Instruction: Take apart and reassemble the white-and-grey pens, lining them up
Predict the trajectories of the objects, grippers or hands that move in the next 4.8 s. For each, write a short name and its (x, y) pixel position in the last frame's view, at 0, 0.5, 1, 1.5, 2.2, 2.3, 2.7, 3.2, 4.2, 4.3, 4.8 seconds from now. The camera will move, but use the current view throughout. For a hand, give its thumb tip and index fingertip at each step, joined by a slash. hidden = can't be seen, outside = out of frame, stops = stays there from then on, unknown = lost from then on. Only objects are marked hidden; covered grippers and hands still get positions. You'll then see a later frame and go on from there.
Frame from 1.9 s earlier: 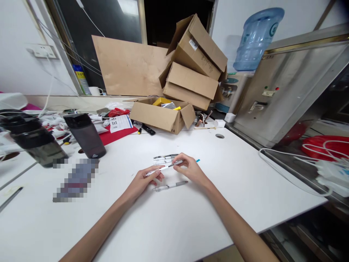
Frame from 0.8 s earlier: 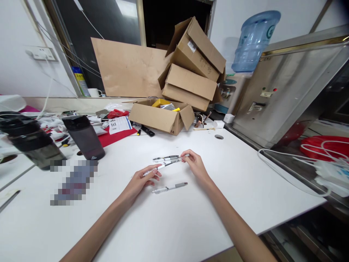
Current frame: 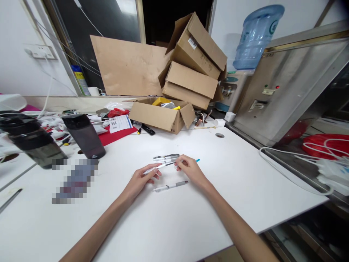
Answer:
grey pen tip with ink refill: (177, 162) (184, 152) stops
left hand: (159, 169)/(163, 165) (156, 166)/(159, 162) (158, 168)/(160, 165) (159, 169)/(160, 170) stops
right hand: (177, 160)/(177, 167) (188, 150)/(187, 157) (185, 152)/(184, 153) (185, 153)/(183, 153) (185, 151)/(184, 157) (187, 149)/(186, 157) (190, 147)/(187, 159) (191, 146)/(189, 157) (186, 152)/(186, 152) stops

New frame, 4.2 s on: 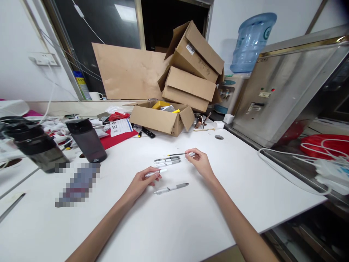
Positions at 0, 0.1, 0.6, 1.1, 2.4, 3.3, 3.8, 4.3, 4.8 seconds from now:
grey pen tip with ink refill: (183, 154) (183, 154) (183, 155) (182, 155) (181, 157) (176, 166) (175, 162) stops
left hand: (159, 173)/(161, 174) (159, 172)/(161, 173) (159, 173)/(161, 174) (158, 172)/(160, 173) (155, 169)/(157, 171) (159, 173)/(161, 170) (157, 170)/(158, 168) stops
right hand: (186, 155)/(186, 154) (186, 155)/(186, 154) (186, 155)/(185, 154) (186, 155)/(185, 154) (185, 157)/(183, 158) (176, 166)/(174, 167) (181, 159)/(178, 161) stops

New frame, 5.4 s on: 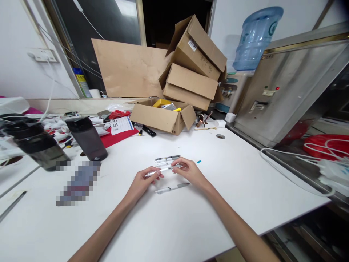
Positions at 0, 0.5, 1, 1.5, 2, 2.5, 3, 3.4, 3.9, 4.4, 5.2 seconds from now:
white-and-grey pen: (160, 171) (162, 171) (164, 171) (162, 170) (163, 170) (155, 172) (163, 175) (182, 161) (194, 159) stops
left hand: (160, 171)/(162, 173) (161, 172)/(163, 173) (162, 173)/(164, 172) (161, 172)/(163, 172) (161, 172)/(162, 174) (155, 165)/(158, 167) (165, 176)/(167, 179) (160, 173)/(164, 177) (156, 175)/(159, 177) stops
right hand: (173, 169)/(172, 167) (175, 167)/(172, 163) (177, 163)/(173, 165) (175, 166)/(173, 164) (175, 166)/(172, 166) (166, 178)/(164, 179) (167, 172)/(164, 171) (195, 149)/(190, 155) (208, 143)/(204, 151) (205, 147)/(205, 152) (206, 146)/(204, 151)

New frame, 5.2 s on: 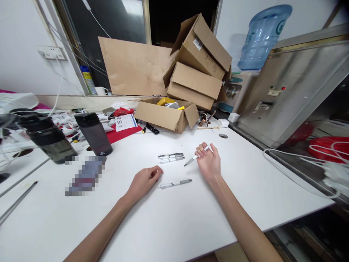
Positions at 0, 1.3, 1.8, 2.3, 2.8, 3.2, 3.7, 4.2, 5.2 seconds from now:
white-and-grey pen: (196, 156) (193, 158) (169, 169) (170, 160) (173, 173) (173, 182) stops
white-and-grey pen: (171, 159) (171, 159) (171, 159) (171, 159) (171, 159) (171, 159) (171, 159) (171, 159) (168, 168)
left hand: (159, 172)/(163, 175) (160, 171)/(163, 173) (168, 171)/(170, 165) (159, 163)/(159, 164) (163, 174)/(164, 175) (161, 183)/(163, 182) (158, 169)/(159, 166) (160, 170)/(157, 162) (163, 170)/(166, 169)
right hand: (209, 143)/(207, 148) (200, 147)/(198, 148) (172, 171)/(170, 170) (184, 155)/(179, 160) (182, 168)/(181, 172) (180, 177)/(180, 179) (188, 162)/(187, 165) (188, 163)/(185, 156) (179, 167)/(178, 174)

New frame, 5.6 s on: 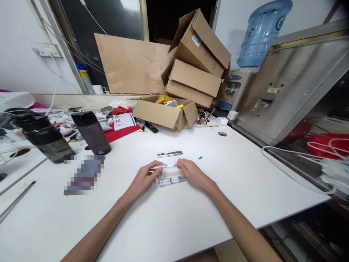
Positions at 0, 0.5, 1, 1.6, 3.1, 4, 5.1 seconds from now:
white-and-grey pen: (167, 167) (168, 166) (165, 165) (164, 164) (160, 163) (160, 165) (160, 166)
left hand: (163, 167)/(166, 168) (164, 166)/(160, 173) (162, 164)/(161, 169) (163, 165)/(163, 167) (158, 162)/(159, 166) (161, 164)/(162, 167) (160, 165)/(161, 167)
right hand: (181, 164)/(182, 172) (179, 163)/(179, 171) (175, 165)/(174, 165) (175, 165)/(174, 163) (186, 154)/(184, 154) (180, 158)/(179, 166) (186, 153)/(184, 153)

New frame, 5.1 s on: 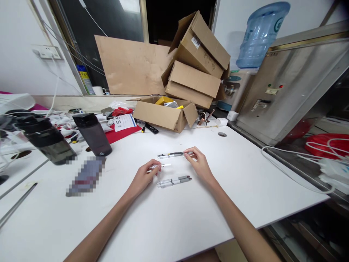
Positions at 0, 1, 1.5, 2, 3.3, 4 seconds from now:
white-and-grey pen: (161, 167) (161, 167) (161, 167) (161, 167) (156, 160) (158, 163)
left hand: (161, 166)/(162, 168) (162, 166)/(163, 169) (162, 166)/(162, 169) (162, 166)/(163, 169) (156, 160)/(157, 164) (159, 163)/(160, 165)
right hand: (186, 154)/(184, 154) (193, 148)/(192, 161) (188, 152)/(186, 156) (187, 153)/(186, 154) (187, 155)/(186, 154) (182, 160)/(180, 159)

